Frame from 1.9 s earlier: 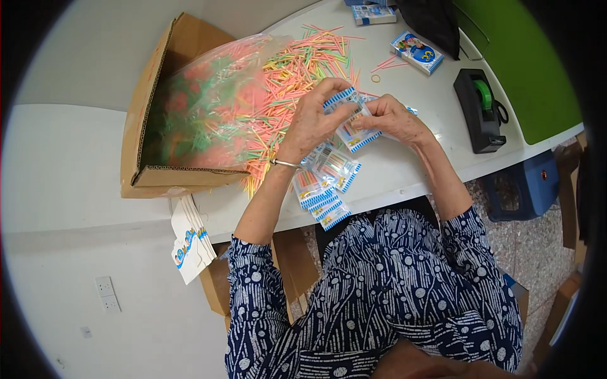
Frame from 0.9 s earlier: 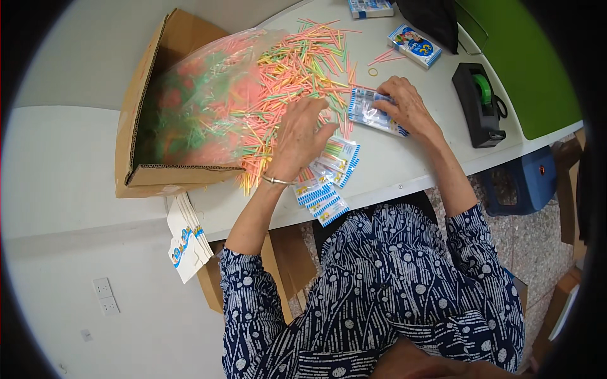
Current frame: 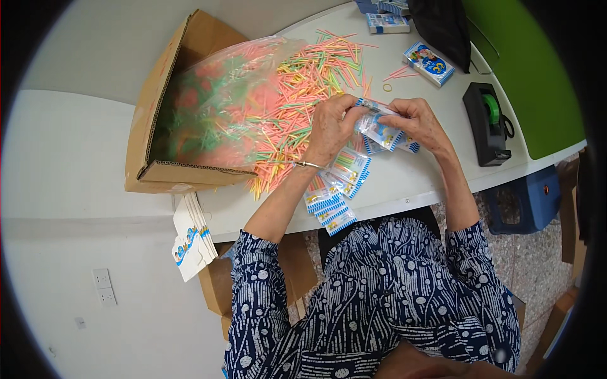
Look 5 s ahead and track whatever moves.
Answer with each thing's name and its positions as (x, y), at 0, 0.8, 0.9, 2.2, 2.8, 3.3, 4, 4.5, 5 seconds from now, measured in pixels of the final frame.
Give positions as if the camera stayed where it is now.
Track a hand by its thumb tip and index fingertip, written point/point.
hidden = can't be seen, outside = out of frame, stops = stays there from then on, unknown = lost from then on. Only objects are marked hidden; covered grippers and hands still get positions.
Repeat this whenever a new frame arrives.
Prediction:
blue-edged clear plastic packet: (380, 125) (374, 131) (374, 131) (371, 109) (332, 71) (328, 71) (341, 101) (341, 110) (342, 126)
bunch of thin colored sticks: hidden hidden hidden (280, 90) (313, 93) (306, 94) (285, 84) (284, 84) (283, 75)
left hand: (362, 110)/(360, 108) (357, 118)/(356, 116) (357, 118)/(355, 117) (295, 100)/(292, 90) (306, 75)/(315, 74) (303, 78)/(314, 79) (291, 77)/(294, 77) (290, 80)/(293, 83) (276, 59)/(300, 58)
right hand: (385, 122)/(390, 124) (378, 126)/(382, 132) (378, 125)/(381, 132) (381, 106)/(380, 116) (338, 74)/(332, 70) (339, 72)/(333, 69) (356, 99)/(351, 103) (355, 108)/(355, 118) (356, 121)/(354, 128)

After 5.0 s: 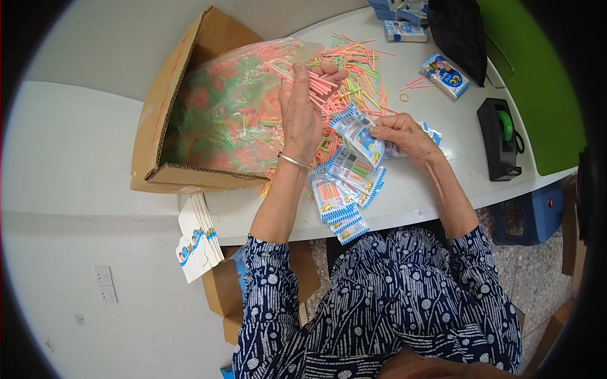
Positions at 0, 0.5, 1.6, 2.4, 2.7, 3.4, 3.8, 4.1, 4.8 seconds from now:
blue-edged clear plastic packet: (359, 135) (362, 133) (360, 121) (365, 140) (358, 176) stops
blue-edged clear plastic packet: (403, 144) (403, 144) (403, 144) (403, 144) (403, 144) (391, 126) (380, 146) (381, 151) (380, 139)
bunch of thin colored sticks: (305, 81) (314, 96) (363, 127) (365, 145) (356, 177) stops
left hand: (297, 63)/(321, 64) (315, 83)/(339, 85) (354, 109)/(349, 88) (362, 130)/(354, 107) (347, 165)/(338, 146) (371, 123)/(369, 117) (361, 129)/(360, 122) (363, 131)/(363, 124) (317, 102)/(313, 93)
right hand: (373, 131)/(370, 138) (374, 131)/(369, 137) (371, 123)/(364, 123) (373, 139)/(372, 144) (398, 133)/(403, 119) (394, 131)/(396, 117) (385, 141)/(393, 140) (381, 144)/(395, 148) (384, 136)/(396, 144)

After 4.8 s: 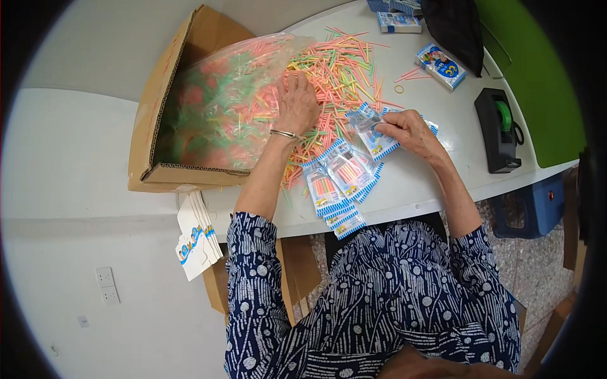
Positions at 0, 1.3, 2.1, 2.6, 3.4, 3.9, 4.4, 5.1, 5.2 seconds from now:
blue-edged clear plastic packet: (374, 131) (354, 74) (350, 69) (355, 123) (364, 132) (354, 123) (356, 130) (341, 172) (341, 172)
blue-edged clear plastic packet: (408, 139) (408, 139) (408, 139) (408, 139) (408, 139) (408, 139) (408, 139) (399, 129) (392, 115)
bunch of thin colored sticks: hidden (313, 86) (297, 86) (289, 76) (331, 99) (356, 127) (358, 131) (340, 171) (340, 171)
left hand: (311, 96)/(306, 87) (311, 72)/(325, 74) (298, 77)/(310, 78) (288, 62)/(307, 61) (344, 97)/(360, 100) (349, 112)/(346, 97) (358, 117)/(353, 98) (351, 133)/(340, 116) (363, 120)/(353, 106)
right hand: (379, 128)/(392, 136) (353, 75)/(340, 76) (355, 70)/(348, 65) (360, 119)/(359, 127) (365, 130)/(362, 136) (364, 121)/(357, 124) (360, 140)/(373, 148) (392, 117)/(395, 105) (390, 112)/(391, 99)

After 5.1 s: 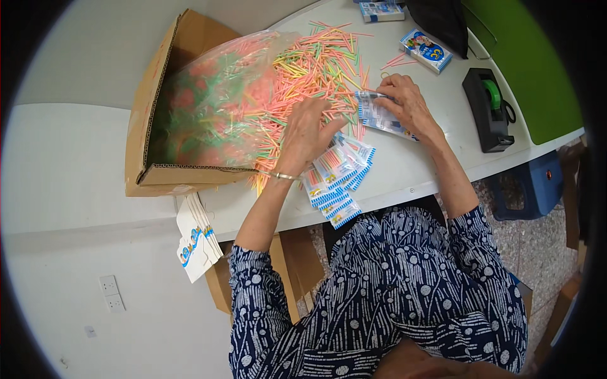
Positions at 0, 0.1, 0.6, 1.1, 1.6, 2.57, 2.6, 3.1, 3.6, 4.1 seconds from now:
blue-edged clear plastic packet: (384, 114) (376, 100) (361, 115) (363, 119) (361, 107) (362, 99) (362, 98) (328, 63) (322, 60) (317, 61)
left hand: (339, 123)/(327, 107) (350, 109)/(339, 97) (352, 99)/(353, 98) (347, 106)/(349, 106) (301, 83)/(296, 77) (297, 90)/(298, 77) (297, 88)/(297, 76) (283, 65)/(297, 63) (304, 72)/(306, 72) (297, 72)/(299, 67)
right hand: (379, 104)/(381, 92) (376, 99)/(376, 86) (367, 115)/(368, 111) (366, 110)/(369, 112) (369, 99)/(380, 107) (371, 94)/(381, 107) (371, 92)/(381, 105) (331, 64)/(322, 68) (323, 62)/(315, 62) (318, 62)/(311, 61)

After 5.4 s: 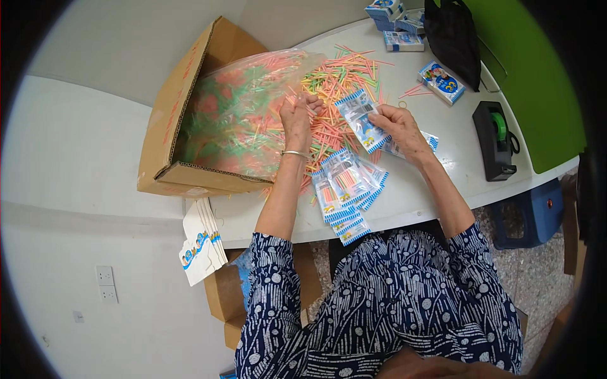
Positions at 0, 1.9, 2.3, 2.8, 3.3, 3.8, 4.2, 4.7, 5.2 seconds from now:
blue-edged clear plastic packet: (363, 120) (361, 137) (367, 124) (380, 96) (375, 103) (371, 118) (365, 127) (371, 131) (367, 119)
bunch of thin colored sticks: (303, 103) (364, 139) (372, 131) (372, 128) (373, 125) (374, 123) (369, 133) (373, 135) (369, 124)
small pinch of colored sticks: hidden hidden hidden hidden hidden (332, 87) (346, 110) hidden hidden
left hand: (301, 94)/(309, 95) (348, 108)/(359, 99) (331, 85)/(352, 89) (336, 119)/(326, 113) (323, 111)/(318, 109) (320, 91)/(320, 88) (334, 109)/(341, 104) (352, 103)/(353, 94) (363, 109)/(358, 94)
right hand: (371, 117)/(371, 127) (368, 133)/(368, 138) (378, 121)/(373, 126) (394, 101)/(386, 98) (388, 104)/(380, 100) (380, 115)/(373, 114) (374, 122)/(374, 129) (372, 125)/(366, 129) (369, 123)/(363, 126)

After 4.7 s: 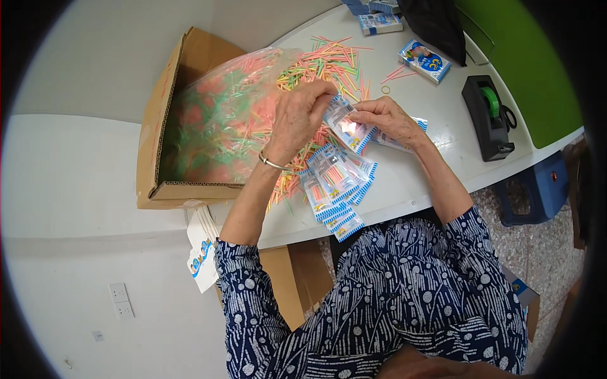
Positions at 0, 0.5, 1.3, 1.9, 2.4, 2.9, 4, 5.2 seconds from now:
blue-edged clear plastic packet: (349, 124) (343, 112) (329, 169) (326, 176) stops
blue-edged clear plastic packet: (396, 135) (396, 135) (389, 130) (378, 115) (373, 122) (360, 128) (366, 132) (364, 119)
bunch of thin colored sticks: (352, 128) (346, 117) (327, 172) stops
left hand: (328, 98)/(327, 88) (339, 102)/(333, 87) (321, 159)/(314, 138) (365, 116)/(362, 108) (358, 111)/(355, 104) (351, 113)/(347, 110) (349, 119)/(348, 116) (282, 120)/(280, 108)
right hand: (352, 117)/(347, 121) (348, 115)/(343, 119) (388, 124)/(395, 109) (380, 116)/(381, 107) (379, 119)/(380, 115) (368, 119)/(368, 120) (373, 124)/(374, 131) (368, 116)/(371, 127)

